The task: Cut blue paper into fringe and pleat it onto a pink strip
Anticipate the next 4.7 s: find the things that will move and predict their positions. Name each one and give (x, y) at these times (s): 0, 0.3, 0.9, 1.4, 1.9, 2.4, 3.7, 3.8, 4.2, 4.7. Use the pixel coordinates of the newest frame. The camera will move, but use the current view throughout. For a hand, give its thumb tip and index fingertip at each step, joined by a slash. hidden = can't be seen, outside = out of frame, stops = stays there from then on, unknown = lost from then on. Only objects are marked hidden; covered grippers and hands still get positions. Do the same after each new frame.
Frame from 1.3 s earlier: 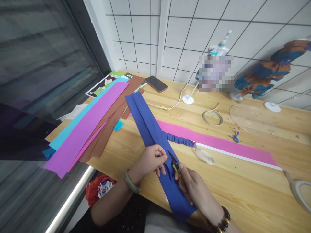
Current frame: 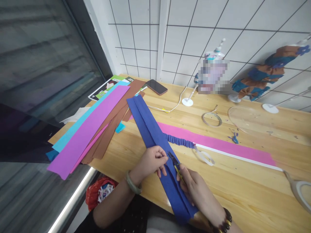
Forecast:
yellow-handled scissors: (177, 168) (179, 171) (174, 163) (173, 161) (173, 161) (172, 159) (167, 153) stops
left hand: (170, 158)/(165, 158) (170, 158)/(166, 158) (170, 157)/(161, 155) (171, 158)/(161, 156) (171, 158)/(161, 156) (165, 148)/(158, 146) (159, 143)/(154, 141) stops
right hand: (179, 164)/(179, 180) (181, 166)/(180, 183) (175, 155)/(175, 170) (175, 155)/(174, 170) (174, 155)/(175, 170) (173, 155)/(173, 169) (167, 147)/(167, 161) stops

